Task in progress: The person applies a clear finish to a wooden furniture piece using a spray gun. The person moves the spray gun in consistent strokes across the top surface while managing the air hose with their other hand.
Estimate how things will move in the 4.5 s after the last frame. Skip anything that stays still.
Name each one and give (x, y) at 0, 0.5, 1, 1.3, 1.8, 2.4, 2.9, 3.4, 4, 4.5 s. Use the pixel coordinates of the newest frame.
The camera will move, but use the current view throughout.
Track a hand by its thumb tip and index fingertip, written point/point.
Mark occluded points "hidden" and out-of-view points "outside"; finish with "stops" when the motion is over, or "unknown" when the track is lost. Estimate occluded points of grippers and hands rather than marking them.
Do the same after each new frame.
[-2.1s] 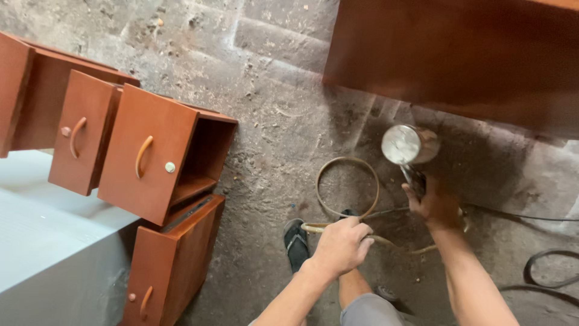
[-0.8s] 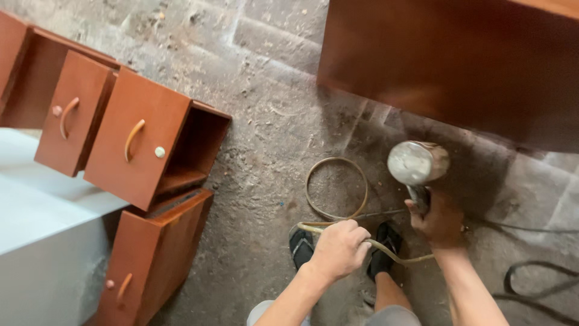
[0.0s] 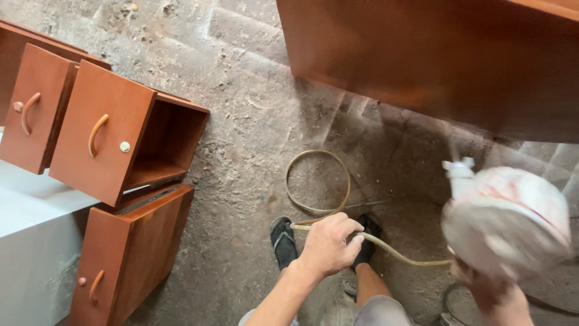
metal spray gun with paint cup: (498, 222) (434, 178) (397, 151) (505, 220) (449, 182) (423, 161) outside (431, 171) (533, 234) (502, 215)
long yellowish air hose: (366, 236) (378, 231) (375, 229) (375, 234) (401, 241) (401, 233) (430, 242) (422, 241) (439, 262) (442, 255)
left hand: (361, 238)/(359, 233) (373, 234)/(371, 227) (370, 231)/(364, 226) (371, 235)/(364, 229) (397, 241)/(390, 236) (398, 233)/(393, 228) (427, 244)/(423, 238) (420, 240)/(417, 236) (437, 264)/(433, 253) (437, 256)/(433, 249)
right hand: (426, 226)/(447, 209) (417, 204)/(434, 190) (398, 183)/(414, 167) (435, 223)/(455, 203) (436, 208)/(455, 194) (423, 192)/(442, 182) (476, 246)/(503, 232) (431, 200)/(449, 187) (480, 247)/(507, 234) (473, 237)/(492, 225)

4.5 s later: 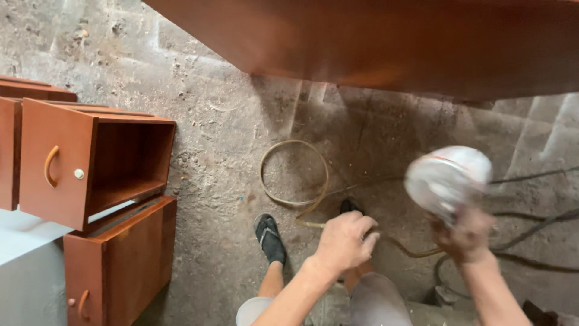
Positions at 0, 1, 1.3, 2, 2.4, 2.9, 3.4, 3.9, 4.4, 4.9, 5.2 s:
metal spray gun with paint cup: (448, 184) (572, 276) (513, 215) (472, 177) outside (465, 164) (577, 210) outside (513, 158) outside outside
long yellowish air hose: (381, 235) (401, 244) (400, 237) (437, 226) (482, 240) (452, 238) (472, 242) (493, 242) (479, 238) (549, 237) (526, 238)
left hand: (376, 236)/(372, 229) (396, 245)/(393, 238) (396, 237)/(392, 231) (430, 230)/(426, 226) (475, 244)/(477, 238) (446, 240)/(444, 236) (473, 246)/(468, 234) (491, 244)/(487, 233) (477, 237)/(474, 226) (543, 242)/(544, 228) (522, 240)/(521, 229)
right hand: (423, 210)/(439, 195) (489, 242)/(504, 223) (465, 232)/(496, 215) (463, 209)/(483, 193) (529, 256)/outside (463, 197)/(480, 186) (538, 233)/(569, 219) (553, 251)/outside (502, 196)/(517, 193) outside outside

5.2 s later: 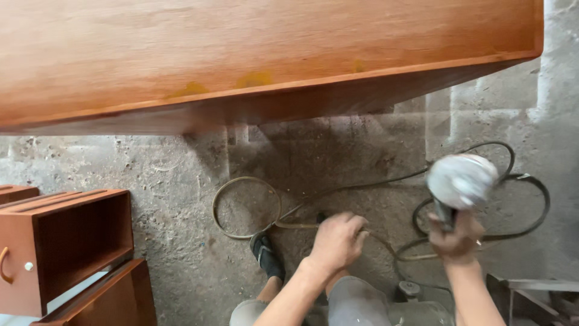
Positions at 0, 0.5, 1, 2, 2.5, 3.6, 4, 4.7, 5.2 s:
metal spray gun with paint cup: (460, 185) (417, 154) outside outside outside (410, 169) (225, 186) outside outside
long yellowish air hose: (369, 233) (309, 227) outside outside outside outside outside outside outside
left hand: (367, 235)/(365, 226) (365, 234)/(358, 225) outside outside outside outside outside outside outside
right hand: (429, 210)/(449, 197) (406, 188)/(420, 187) outside outside/(562, 288) (578, 304)/(550, 278) (378, 264)/(393, 248) (237, 275)/(261, 257) (6, 281)/(56, 264) outside/(32, 269)

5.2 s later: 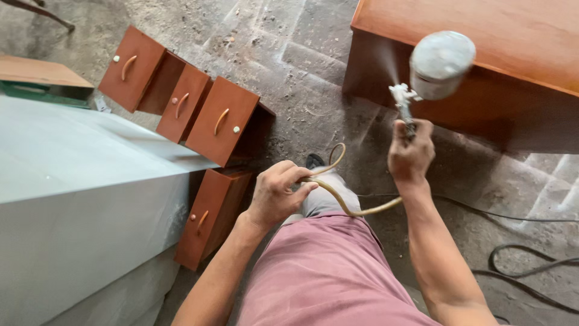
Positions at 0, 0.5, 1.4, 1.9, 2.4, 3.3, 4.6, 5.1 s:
metal spray gun with paint cup: (433, 75) (413, 78) (387, 87) (408, 58) (436, 13) outside (270, 34) (299, 60)
long yellowish air hose: (320, 183) (296, 150) (244, 107) (241, 54) outside outside outside (246, 8)
left hand: (316, 185)/(309, 176) (292, 152)/(287, 143) (240, 105)/(239, 94) (238, 51)/(240, 41) outside outside outside outside/(248, 1)
right hand: (401, 120)/(410, 126) (377, 124)/(389, 124) (340, 123)/(354, 128) (357, 84)/(367, 94) (374, 41)/(383, 57) outside (245, 16)/(256, 34) (274, 53)/(279, 68)

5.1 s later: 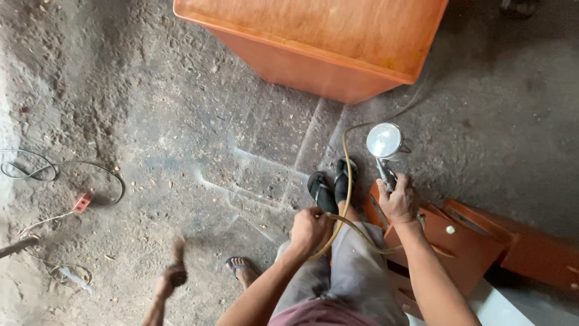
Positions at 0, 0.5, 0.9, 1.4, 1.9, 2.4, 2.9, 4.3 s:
metal spray gun with paint cup: (385, 148) (379, 152) (497, 178) outside outside hidden hidden outside
long yellowish air hose: (337, 217) (334, 220) (332, 239) (421, 246) outside outside outside outside
left hand: (329, 214)/(324, 215) (324, 216)/(319, 217) (321, 237)/(317, 232) (418, 254)/(408, 242) outside outside outside outside
right hand: (378, 180)/(395, 172) (374, 185)/(389, 177) (457, 239)/(465, 222) outside outside unknown

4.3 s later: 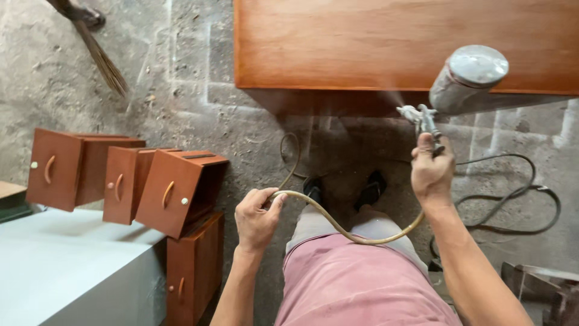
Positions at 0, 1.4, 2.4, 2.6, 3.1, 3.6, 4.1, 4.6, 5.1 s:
metal spray gun with paint cup: (457, 89) (464, 87) outside outside outside outside outside outside outside
long yellowish air hose: (294, 194) (300, 187) (524, 191) (566, 183) outside outside outside outside outside
left hand: (283, 196)/(276, 190) (289, 189)/(286, 184) (519, 186)/(505, 187) (562, 178)/(545, 180) outside outside outside outside outside
right hand: (426, 135)/(420, 148) (428, 130)/(424, 145) outside outside outside outside outside outside outside

